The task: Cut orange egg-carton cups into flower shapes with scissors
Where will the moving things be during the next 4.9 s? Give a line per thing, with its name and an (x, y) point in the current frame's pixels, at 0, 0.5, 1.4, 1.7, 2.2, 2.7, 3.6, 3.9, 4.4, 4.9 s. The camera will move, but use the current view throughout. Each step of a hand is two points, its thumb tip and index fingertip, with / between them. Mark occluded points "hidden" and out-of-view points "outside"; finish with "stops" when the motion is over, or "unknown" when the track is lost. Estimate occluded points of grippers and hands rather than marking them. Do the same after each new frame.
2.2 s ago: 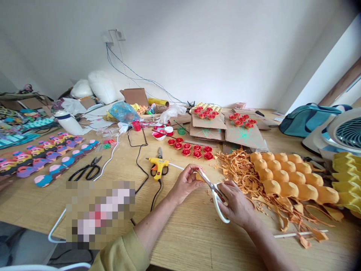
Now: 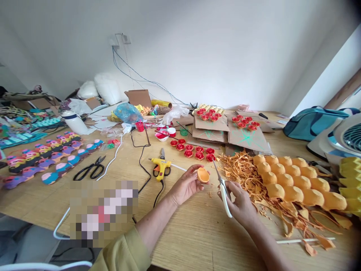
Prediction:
white-handled scissors: (223, 187) (218, 190) (216, 191) (216, 191) (220, 189) (219, 191) (216, 190) (218, 191) (219, 190) (215, 190)
left hand: (199, 173)/(201, 167) (205, 180)/(201, 168) (208, 184)/(203, 171) (207, 183)/(203, 171) (206, 180)/(202, 169) (202, 174)/(200, 166) (208, 184)/(204, 171) (202, 178)/(204, 166) (193, 170)/(201, 170) (195, 171)/(199, 173)
right hand: (220, 191)/(223, 197) (215, 195)/(220, 201) (214, 198)/(221, 203) (215, 197)/(223, 205) (217, 194)/(222, 199) (217, 195)/(220, 200) (214, 197)/(219, 201) (215, 195)/(219, 201) (215, 194)/(219, 200) (213, 197)/(218, 201)

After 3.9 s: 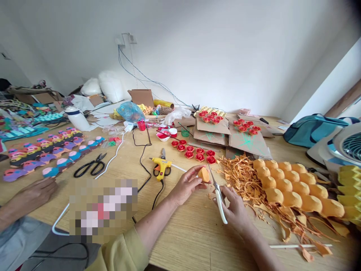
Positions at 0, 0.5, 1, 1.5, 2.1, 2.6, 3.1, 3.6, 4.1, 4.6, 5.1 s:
white-handled scissors: (218, 193) (219, 192) (215, 192) (215, 192) (216, 193) (216, 192) (215, 192) (215, 192) (215, 192) (219, 191) (224, 187)
orange egg-carton cup: (204, 175) (199, 176) (200, 178) (202, 181) (200, 181) (201, 181) (201, 182) (202, 182) (200, 181) (200, 179) (204, 179)
left hand: (203, 179)/(205, 168) (194, 171)/(202, 171) (196, 172)/(200, 174) (199, 173)/(203, 175) (197, 173)/(201, 175) (198, 172)/(202, 175) (199, 173)/(203, 176) (199, 173)/(203, 176) (198, 172)/(202, 175) (197, 172)/(205, 173) (204, 187)/(210, 174)
right hand: (214, 196)/(218, 203) (215, 196)/(218, 202) (213, 198)/(217, 202) (214, 198)/(217, 200) (214, 198)/(222, 206) (214, 197)/(218, 201) (213, 198)/(217, 199) (214, 198)/(220, 203) (215, 197)/(220, 205) (216, 193)/(220, 201) (219, 189)/(221, 195)

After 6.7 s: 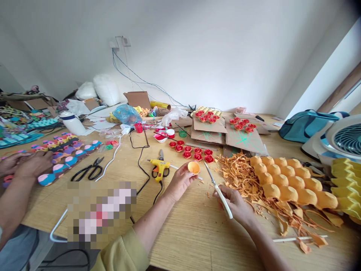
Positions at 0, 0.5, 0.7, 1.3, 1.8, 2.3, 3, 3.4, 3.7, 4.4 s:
orange egg-carton cup: (193, 168) (198, 174) (199, 174) (200, 175) (199, 174) (198, 173) (179, 157) (186, 172) (178, 177) hidden
left hand: (195, 172)/(194, 164) (198, 179)/(201, 169) (199, 179)/(201, 170) (200, 180)/(199, 171) (199, 179)/(198, 169) (197, 177)/(199, 166) (182, 161)/(180, 152) (185, 178)/(187, 166) (177, 181)/(179, 173) (189, 187)/(192, 182)
right hand: (212, 194)/(218, 202) (214, 192)/(218, 199) (215, 193)/(221, 199) (216, 193)/(220, 197) (215, 193)/(221, 198) (215, 190)/(219, 198) (216, 189)/(216, 194) stops

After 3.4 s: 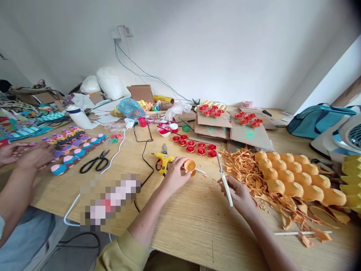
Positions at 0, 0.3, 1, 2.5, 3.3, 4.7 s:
white-handled scissors: (225, 180) (223, 180) (222, 181) (208, 188) (224, 181) (212, 186)
orange egg-carton cup: (190, 166) (181, 170) hidden hidden (178, 170) (178, 170)
left hand: (188, 171)/(190, 160) (180, 174)/(182, 166) (192, 180)/(194, 175) (201, 180)/(194, 167) (207, 185)/(200, 172) (207, 186)/(201, 172)
right hand: (219, 183)/(219, 187) (219, 184)/(218, 188) (218, 185)/(217, 189) (208, 194)/(212, 198) (218, 184)/(217, 191) (213, 192)/(215, 193)

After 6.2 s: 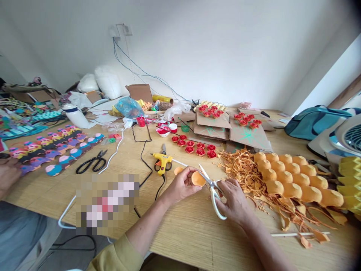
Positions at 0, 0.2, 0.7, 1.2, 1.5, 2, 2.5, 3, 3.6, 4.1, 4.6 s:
white-handled scissors: (213, 187) (214, 188) (214, 187) (214, 188) (214, 189) (213, 189) (214, 190) (214, 189) (214, 191) (221, 188) (216, 192)
left hand: (203, 189)/(200, 174) (203, 187)/(200, 173) (202, 188)/(198, 174) (200, 186)/(198, 173) (197, 182)/(198, 171) (196, 183)/(197, 173) (192, 177)/(196, 170) (192, 177)/(196, 172) (191, 175)/(196, 172) (198, 187)/(199, 173) (196, 183)/(200, 176)

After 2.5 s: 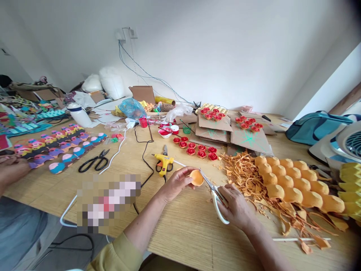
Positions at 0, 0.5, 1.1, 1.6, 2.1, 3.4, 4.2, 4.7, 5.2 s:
white-handled scissors: (215, 192) (215, 192) (215, 193) (221, 190) (217, 194) (221, 216) (220, 211) (238, 197) (231, 195)
orange egg-carton cup: (196, 178) (197, 180) (195, 179) (198, 181) (198, 181) (179, 165) (184, 172) (192, 179) (193, 178)
left hand: (194, 179)/(198, 172) (194, 179)/(197, 174) (193, 176)/(198, 174) (200, 188)/(200, 175) (197, 184)/(201, 177) (186, 169)/(181, 159) (186, 176)/(187, 166) (194, 184)/(194, 175) (189, 182)/(187, 166)
right hand: (214, 199)/(221, 205) (215, 198)/(220, 203) (214, 198)/(221, 204) (218, 192)/(223, 198) (214, 198)/(219, 204) (225, 220)/(234, 223) (226, 217)/(232, 220) (238, 204)/(247, 211) (234, 202)/(240, 202)

